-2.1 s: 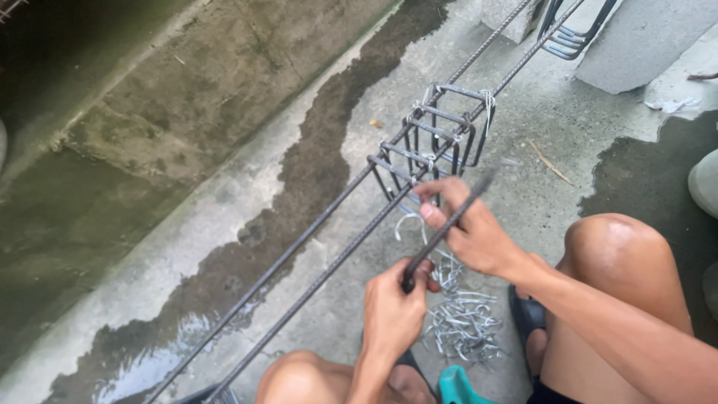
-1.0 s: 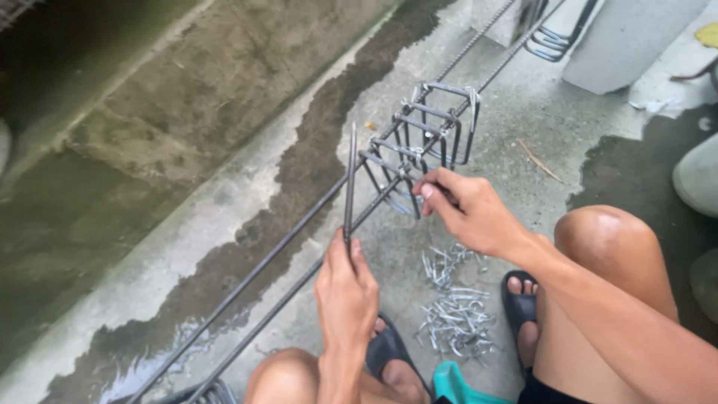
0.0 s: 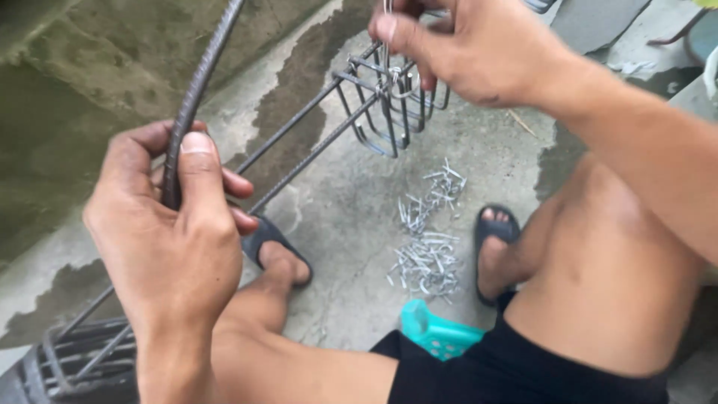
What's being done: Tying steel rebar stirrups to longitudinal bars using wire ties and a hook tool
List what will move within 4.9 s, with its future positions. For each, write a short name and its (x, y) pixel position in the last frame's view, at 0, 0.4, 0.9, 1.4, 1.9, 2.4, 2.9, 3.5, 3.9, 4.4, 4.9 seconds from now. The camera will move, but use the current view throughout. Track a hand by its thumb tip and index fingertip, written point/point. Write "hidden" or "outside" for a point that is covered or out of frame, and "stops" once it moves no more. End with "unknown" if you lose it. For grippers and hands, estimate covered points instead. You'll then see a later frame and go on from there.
bent rebar hook tool: (193, 95) (198, 30) (268, 53) (259, 78) (274, 94) (263, 94) (265, 97) (275, 97) (272, 98) (272, 111) (276, 118)
folded silver tie wire: (387, 39) outside (357, 68) (352, 72) (344, 73) (343, 71) (349, 73) (345, 78) (339, 54) (340, 74) (341, 75)
left hand: (198, 142)/(197, 137) (216, 57)/(217, 56) (267, 80)/(265, 84) (262, 105)/(259, 104) (271, 120)/(270, 122) (263, 120)/(265, 118) (263, 120)/(263, 121) (269, 122)/(270, 123) (266, 124)/(268, 127) (260, 137)/(266, 128) (262, 148)/(267, 136)
right hand: (382, 32)/(385, 36) outside (351, 60)/(347, 69) (341, 70)/(348, 86) (335, 64)/(328, 74) (330, 52)/(323, 59) (337, 59)/(338, 70) (336, 68)/(336, 80) (329, 41)/(326, 53) (336, 118)/(327, 115) (342, 119)/(327, 117)

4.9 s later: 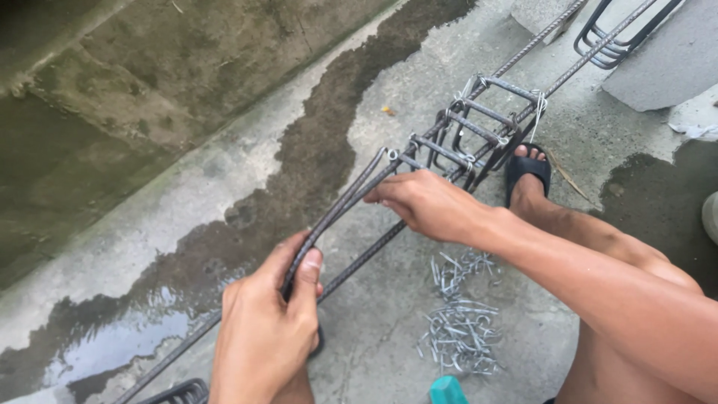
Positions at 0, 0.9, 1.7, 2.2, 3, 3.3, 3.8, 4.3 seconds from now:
bent rebar hook tool: (324, 222) (331, 218) (322, 241) (374, 219) (341, 218) (346, 227) (353, 227) (359, 223)
folded silver tie wire: (393, 156) (390, 154) (406, 130) (398, 129) (408, 147) (401, 155) (387, 144) (388, 141)
left hand: (309, 265)/(310, 241) (318, 262)/(315, 235) (343, 272)/(343, 262) (379, 243)/(388, 239) (335, 259)/(337, 242) (336, 268)/(338, 244) (348, 257)/(353, 252) (362, 264)/(365, 255)
right hand: (391, 206)/(372, 202) (398, 155)/(399, 152) (400, 119)/(405, 130) (398, 141)/(392, 138) (418, 169)/(405, 175) (420, 173)/(408, 179) (398, 154)/(393, 155) (396, 146)/(388, 142)

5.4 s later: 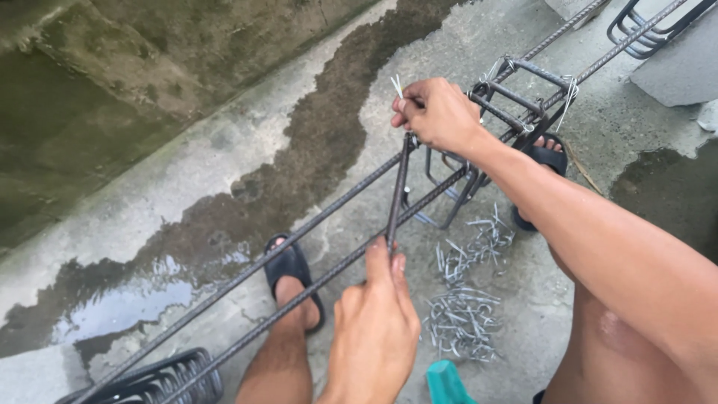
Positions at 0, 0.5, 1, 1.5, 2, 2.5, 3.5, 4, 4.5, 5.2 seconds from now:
bent rebar hook tool: (394, 213) (351, 221) (350, 195) (295, 150) (303, 126) (292, 133) (285, 141) (293, 147) (289, 155) (281, 194)
folded silver tie wire: (402, 103) (403, 101) (396, 102) (388, 103) (387, 103) (389, 108) (396, 109) (386, 111) (381, 110) (379, 108)
left hand: (399, 272)/(383, 246) (350, 239)/(347, 203) (323, 204)/(354, 193) (180, 145)/(292, 128) (232, 212)/(292, 99) (240, 142)/(275, 132) (221, 140)/(212, 122) (271, 138)/(242, 112) (240, 93)/(250, 120) (195, 132)/(203, 123)
right hand: (404, 104)/(398, 118) (404, 104)/(399, 117) (396, 104)/(396, 128) (389, 115)/(390, 137) (391, 114)/(395, 135) (396, 123)/(397, 134) (407, 154)/(396, 143) (405, 155)/(396, 132) (412, 147)/(396, 125) (414, 144)/(392, 119)

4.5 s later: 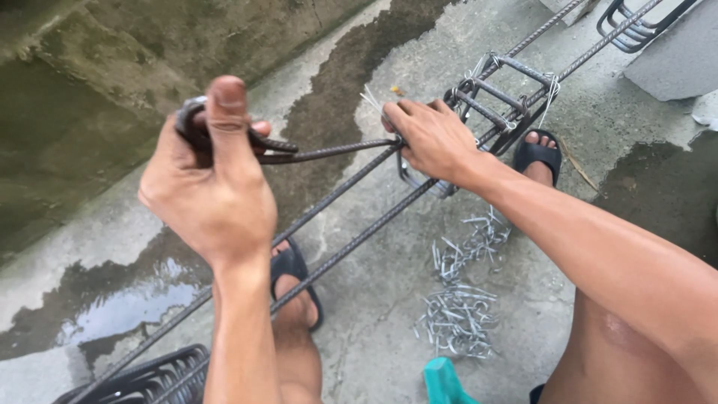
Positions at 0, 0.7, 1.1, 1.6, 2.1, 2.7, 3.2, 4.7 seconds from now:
bent rebar hook tool: (283, 157) (278, 195) (286, 201) (382, 190) (381, 133) (281, 146) (285, 149) (292, 121)
folded silver tie wire: (380, 111) (378, 109) (379, 106) (381, 104) (399, 134) (378, 111) (375, 110) (401, 137)
left hand: (233, 99)/(246, 124) (193, 136)/(202, 128) (220, 166)/(193, 135) (356, 225)/(348, 118) (447, 117)/(416, 112) (146, 114)/(204, 145) (237, 105)/(220, 128) (315, 111)/(254, 151)
right hand: (411, 147)/(395, 126) (414, 144)/(391, 119) (415, 143)/(393, 119) (420, 140)/(397, 116) (401, 143)/(388, 132) (406, 146)/(394, 115) (412, 145)/(386, 111) (412, 146)/(378, 108)

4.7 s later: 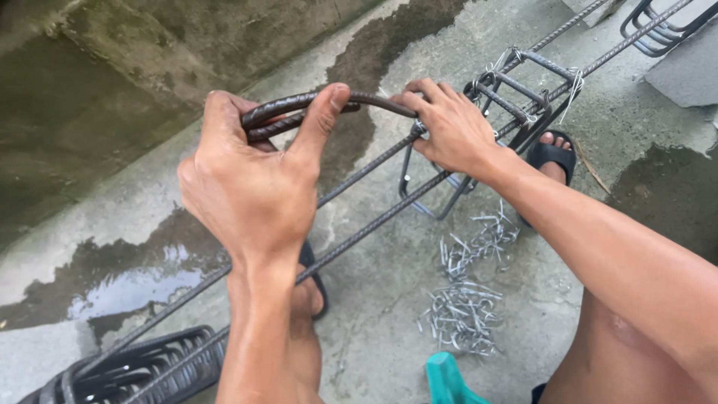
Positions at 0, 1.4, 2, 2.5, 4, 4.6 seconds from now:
bent rebar hook tool: (314, 100) (320, 95) (322, 96) (342, 99) outside (256, 166)
folded silver tie wire: (417, 128) (419, 127) (418, 128) (417, 128) (437, 106) (436, 125)
left hand: (339, 90)/(274, 129) (307, 85)/(261, 134) (299, 88)/(263, 144) (329, 93)/(288, 150) outside (305, 151)/(272, 132)
right hand: (427, 137)/(395, 97) (421, 144)/(410, 127) (419, 142)/(410, 131) (422, 143)/(409, 130) (424, 114)/(409, 111) (377, 190)/(371, 193)

